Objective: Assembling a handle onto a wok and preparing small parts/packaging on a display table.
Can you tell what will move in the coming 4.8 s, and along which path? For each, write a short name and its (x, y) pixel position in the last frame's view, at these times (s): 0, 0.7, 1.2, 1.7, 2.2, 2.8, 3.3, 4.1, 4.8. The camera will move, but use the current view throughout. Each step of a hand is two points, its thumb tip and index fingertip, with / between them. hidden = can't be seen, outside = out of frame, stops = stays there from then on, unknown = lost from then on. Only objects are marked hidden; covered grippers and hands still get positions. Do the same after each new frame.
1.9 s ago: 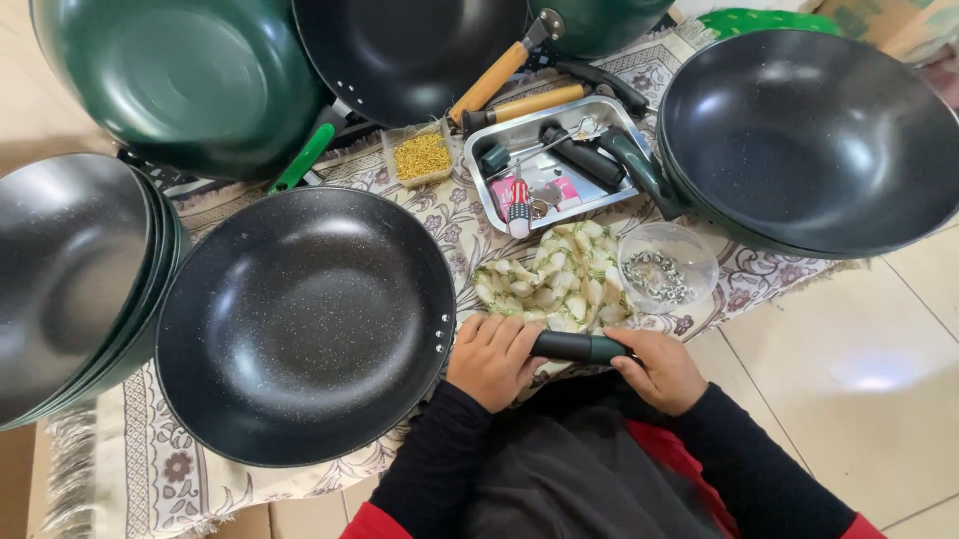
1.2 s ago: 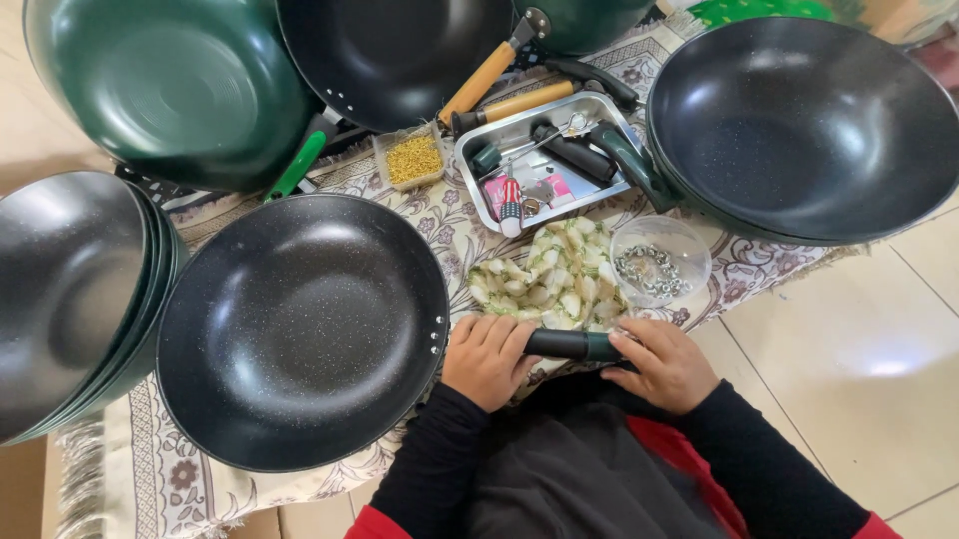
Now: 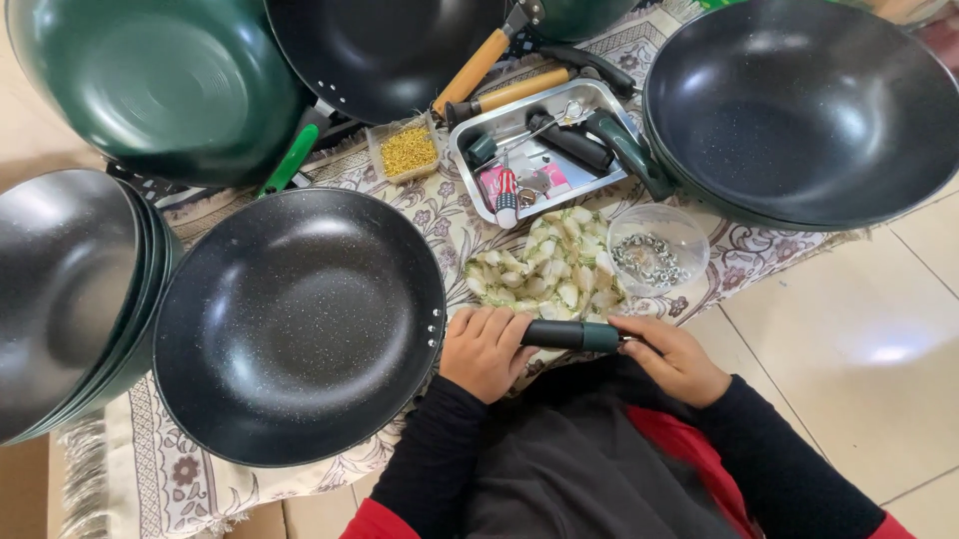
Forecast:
right hand: (631, 342)/(612, 319) (602, 363)/(603, 321) (602, 338)/(591, 318) (609, 325)/(606, 296) (605, 343)/(586, 331) (589, 341)/(587, 324) (613, 317)/(598, 300) (621, 339)/(617, 342) (615, 358)/(614, 341)

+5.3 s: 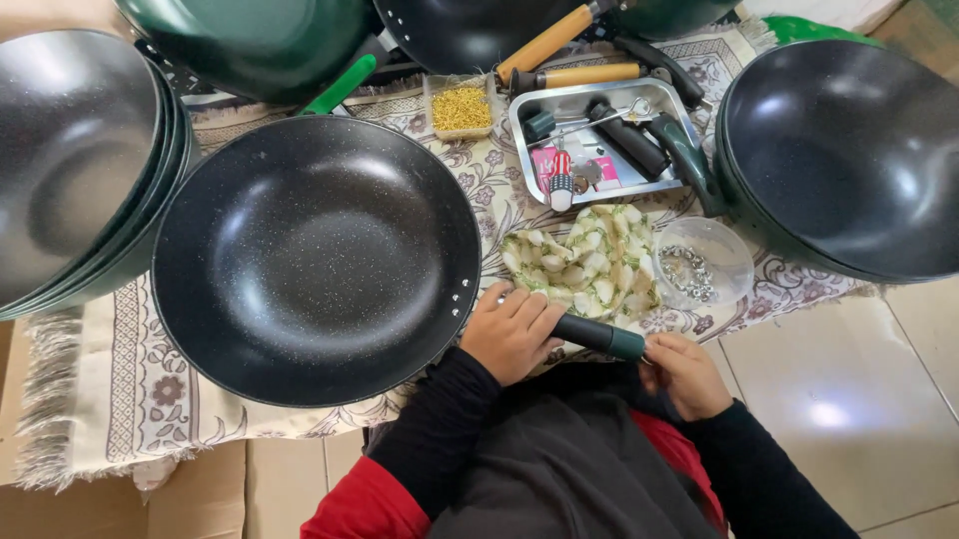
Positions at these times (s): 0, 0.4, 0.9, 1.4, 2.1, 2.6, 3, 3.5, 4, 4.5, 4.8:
black speckled wok with black and green handle: (316, 260) (316, 260) (317, 260) (315, 258) (317, 259) (324, 259) (328, 260) (326, 263) (324, 260) (348, 265) (347, 265)
left hand: (570, 336)/(558, 306) (567, 336)/(558, 305) (570, 338)/(560, 307) (566, 336)/(556, 306) (570, 338)/(560, 308) (556, 329)/(552, 301) (548, 349)/(556, 335) (550, 348)/(558, 333) (572, 341)/(581, 318) (617, 331)/(633, 304) (622, 334)/(628, 305)
right hand: (647, 345)/(643, 358) (634, 360)/(635, 337) (647, 328)/(626, 326) (628, 366)/(633, 335) (651, 333)/(628, 325) (598, 353)/(604, 320) (604, 346)/(601, 318) (604, 357)/(600, 331) (603, 353)/(599, 330) (625, 356)/(631, 341) (622, 360)/(632, 342)

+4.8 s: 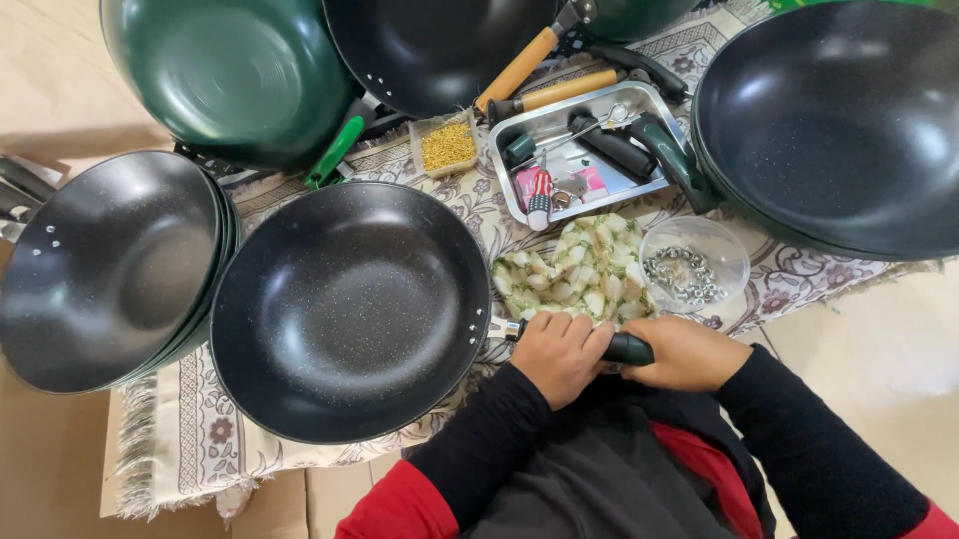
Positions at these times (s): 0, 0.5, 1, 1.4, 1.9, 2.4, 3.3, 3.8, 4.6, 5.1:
black speckled wok with black and green handle: (351, 311) (351, 319) (357, 326) (359, 331) (368, 328) stops
left hand: (609, 350)/(608, 321) (607, 349)/(607, 314) (589, 403)/(594, 347) (484, 431)/(495, 380) (468, 235)/(461, 213) (438, 192)/(440, 187) (434, 196)/(434, 183) (430, 193)/(430, 170) (431, 193)/(433, 176) (432, 195)/(433, 180)
right hand: (620, 374)/(631, 355) (627, 362)/(619, 323) (629, 364)/(625, 334) (609, 353)/(599, 308) (499, 220)/(497, 208) (484, 162)/(485, 159) (479, 142)/(480, 133) (482, 139)/(485, 134) (482, 153)/(484, 150) (479, 166)/(482, 161)

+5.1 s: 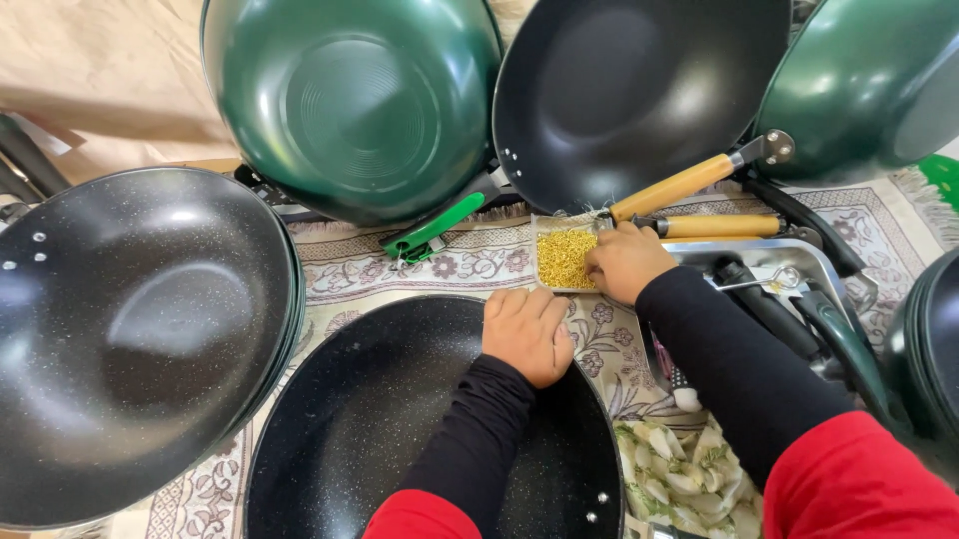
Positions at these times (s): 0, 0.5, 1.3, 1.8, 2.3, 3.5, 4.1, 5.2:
small clear box of gold chains: (568, 256) (578, 295) (602, 325) stops
small gold chain: hidden hidden (639, 290) (656, 338) outside outside outside outside
left hand: (564, 327)/(566, 306) (564, 328)/(566, 305) (560, 312)/(562, 294) (647, 344)/(644, 330) outside outside outside outside
right hand: (592, 278)/(596, 273) (605, 321)/(606, 316) (641, 288)/(636, 282) (672, 341)/(666, 331) outside outside (709, 423)/(686, 388) (673, 370)/(672, 347)

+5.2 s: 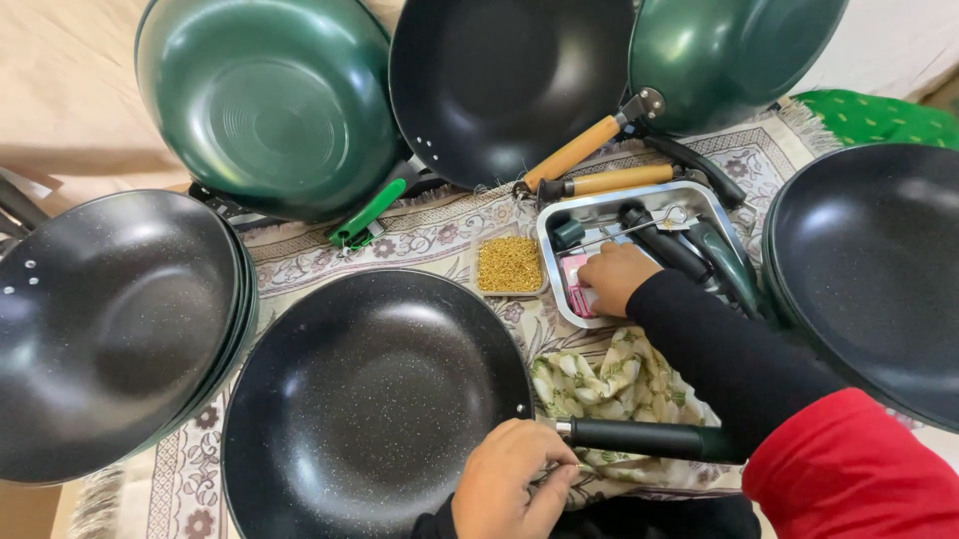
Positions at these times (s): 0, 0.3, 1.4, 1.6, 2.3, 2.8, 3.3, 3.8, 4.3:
small gold chain: (574, 467) (582, 451) (558, 488) (565, 496) hidden hidden outside (611, 534) (613, 531)
pink and white paper tag: hidden hidden (613, 295) (613, 364) (605, 525) (604, 534) outside outside outside
left hand: (575, 466)/(573, 467) (578, 449)/(576, 452) (543, 492)/(562, 488) (545, 492)/(572, 492) (581, 538)/(573, 527) outside outside outside/(605, 537) (598, 538)/(598, 532)
right hand: (594, 306)/(593, 287) (605, 309)/(585, 286) (618, 281)/(615, 279) (627, 355)/(624, 354) (618, 502)/(618, 504) (618, 508)/(618, 513) outside/(617, 536) (618, 530)/(614, 524) (622, 537)/(623, 533)

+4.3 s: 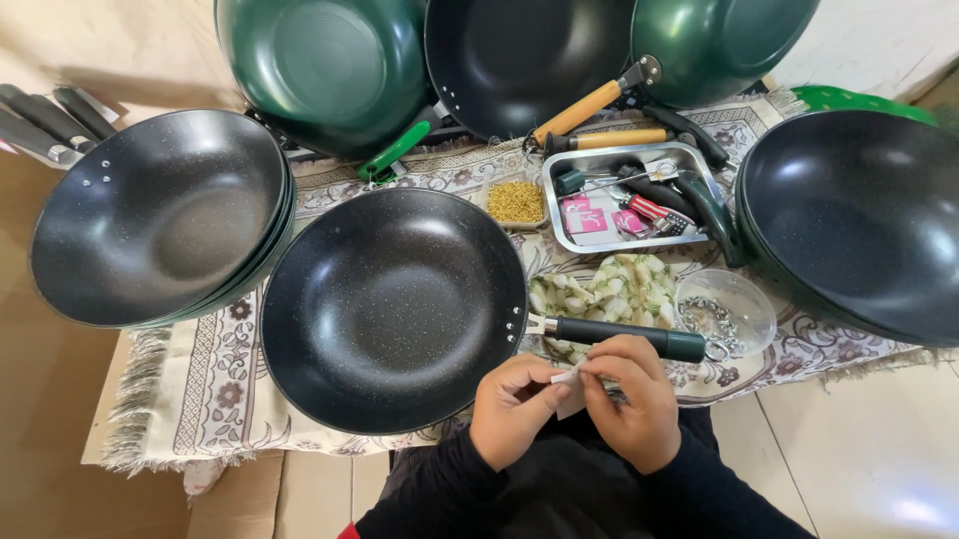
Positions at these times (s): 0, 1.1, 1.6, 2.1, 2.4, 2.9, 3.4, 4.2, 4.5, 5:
small gold chain: (578, 373) (576, 427) (583, 430) (586, 385) (584, 386) (580, 382) (580, 380) (572, 384) (574, 384) (583, 395)
pink and white paper tag: (568, 389) (567, 400) (573, 386) (568, 393) (573, 400) (575, 401) (572, 401) (568, 404) (571, 406) (578, 421)
left hand: (566, 384)/(567, 380) (561, 383)/(558, 359) (571, 395)/(581, 382) (560, 384)/(573, 379) (570, 387)/(578, 381) (571, 387)/(580, 378) (570, 384)/(578, 376) (568, 388)/(570, 369) (571, 393)/(574, 376) (585, 400)/(589, 396)
right hand: (584, 370)/(585, 369) (577, 394)/(570, 392) (582, 393)/(577, 391) (596, 388)/(588, 380) (594, 386)/(587, 379) (594, 379)/(587, 372) (592, 376)/(586, 372) (581, 387)/(578, 372) (581, 389)/(578, 375) (589, 399)/(585, 394)

